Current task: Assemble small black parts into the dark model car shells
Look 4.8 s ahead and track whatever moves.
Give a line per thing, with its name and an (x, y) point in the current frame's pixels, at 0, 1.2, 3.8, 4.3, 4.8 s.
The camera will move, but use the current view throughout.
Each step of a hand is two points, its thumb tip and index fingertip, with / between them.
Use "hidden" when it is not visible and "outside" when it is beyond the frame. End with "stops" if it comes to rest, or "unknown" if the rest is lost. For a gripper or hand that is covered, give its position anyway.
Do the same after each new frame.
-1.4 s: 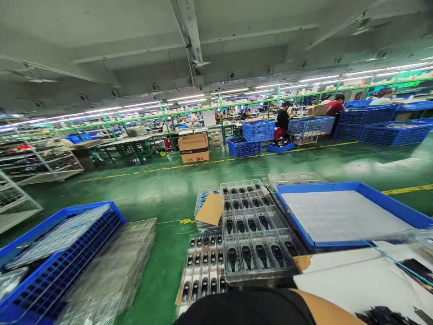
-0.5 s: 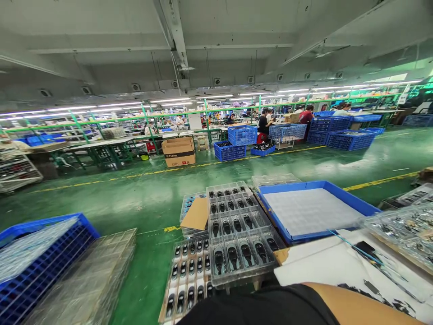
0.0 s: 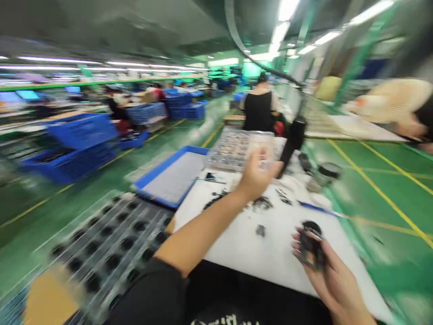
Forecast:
dark model car shell: (311, 246) (268, 285) hidden hidden hidden
black electric screwdriver: (292, 144) (283, 151) stops
left hand: (280, 174)/(275, 163) (263, 261)/(268, 253) (150, 201)/(149, 201) (147, 222)/(143, 218) (162, 239)/(166, 231)
right hand: (309, 241)/(289, 236) (277, 268)/(256, 283) unknown

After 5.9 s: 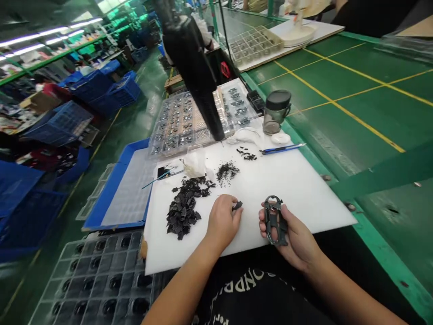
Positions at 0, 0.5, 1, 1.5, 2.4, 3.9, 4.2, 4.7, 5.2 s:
dark model car shell: (275, 220) (264, 219) (253, 228) (238, 233) (235, 239) (236, 235) (234, 234) stops
small black square plate: (237, 206) (213, 224) (208, 238) (218, 246) (211, 244) hidden hidden hidden (235, 240)
left hand: (240, 209)/(238, 204) (210, 234)/(213, 225) (202, 248)/(202, 242) (211, 263)/(219, 254) (205, 261)/(212, 253) (234, 267)/(239, 250) (232, 263)/(235, 255) (234, 265)/(238, 254) (230, 273)/(240, 250)
right hand: (278, 206)/(264, 206) (269, 199)/(248, 197) (258, 204)/(232, 205) (248, 210)/(229, 210) (244, 212)/(225, 215) (251, 221)/(228, 213) (247, 221)/(225, 214) (247, 220)/(226, 214) (246, 221)/(228, 213)

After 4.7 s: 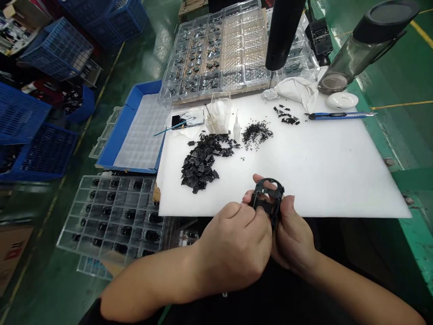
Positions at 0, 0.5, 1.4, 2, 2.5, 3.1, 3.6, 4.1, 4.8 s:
dark model car shell: (267, 201) (265, 201) (264, 203) (265, 202) (261, 214) (254, 216) (256, 217) stops
left hand: (264, 231)/(267, 221) (253, 236)/(266, 217) (256, 232)/(268, 217) (257, 236)/(269, 216) (265, 248)/(250, 183) (258, 266)/(244, 186) (259, 265)/(246, 187) (262, 262)/(249, 188) (261, 264)/(249, 187)
right hand: (288, 190)/(259, 179) (286, 191)/(262, 178) (282, 191)/(261, 180) (285, 188)/(262, 177) (277, 186)/(255, 182) (247, 220)/(237, 195) (247, 219)/(238, 196) (248, 218)/(241, 196) (246, 221)/(238, 197)

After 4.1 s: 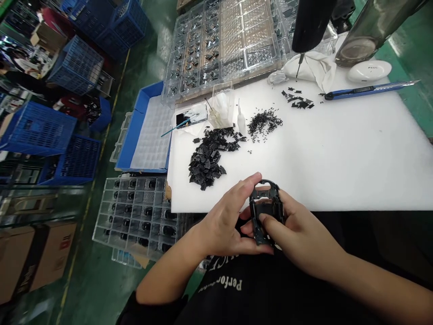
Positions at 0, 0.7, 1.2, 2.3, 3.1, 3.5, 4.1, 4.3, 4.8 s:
dark model car shell: (267, 213) (267, 214) (268, 211) (298, 206) (406, 217) (379, 212) (255, 191) (251, 193) (258, 195)
left hand: (274, 260)/(254, 183) (274, 262)/(254, 182) (294, 270)/(268, 166) (291, 212)/(308, 145) unknown
right hand: (257, 214)/(249, 191) (255, 217)/(246, 192) (255, 209)/(253, 209) (274, 201)/(266, 199) (354, 203)/(337, 195) (325, 198)/(320, 192) (264, 191)/(261, 191) (262, 190)/(260, 198) (262, 193)/(264, 196)

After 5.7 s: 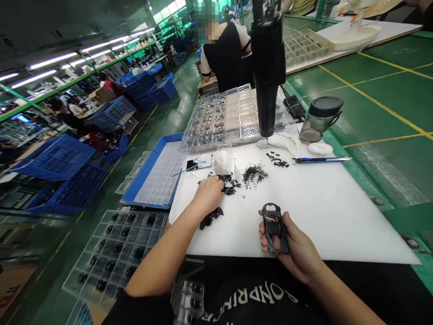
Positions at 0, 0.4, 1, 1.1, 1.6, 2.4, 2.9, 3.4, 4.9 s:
dark model car shell: (275, 228) (269, 232) (264, 241) stops
small white glue bottle: (237, 172) (237, 172) (237, 172) (237, 172) (237, 172) (220, 201) (232, 206) (258, 219) (246, 227)
left hand: (221, 191)/(222, 191) (261, 219)/(261, 218) (259, 217)/(258, 217) (259, 220)/(256, 214) (241, 209)/(247, 209) (218, 197)/(220, 188) (234, 211)/(228, 203) (268, 225)/(261, 218) (258, 236)/(250, 220)
right hand: (282, 212)/(262, 212) (277, 214)/(258, 215) (271, 221)/(254, 227) (269, 221)/(253, 227) (262, 217)/(255, 218) stops

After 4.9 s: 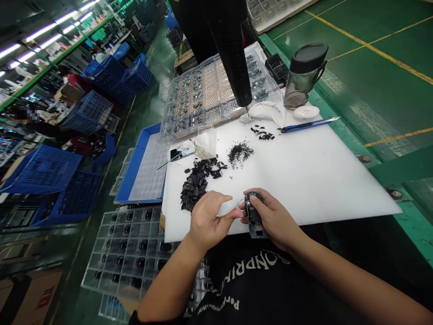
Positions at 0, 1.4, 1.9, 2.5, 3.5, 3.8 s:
small white glue bottle: (228, 208) (181, 144) (201, 179) (210, 186) (214, 189) (155, 143)
thin applicator stick: hidden hidden (234, 182) (235, 186) (236, 189) (182, 143)
left hand: (242, 214)/(233, 200) (195, 140)/(191, 142) (213, 168)/(215, 173) (224, 179)/(225, 181) (225, 184)/(226, 184) (168, 142)/(170, 144)

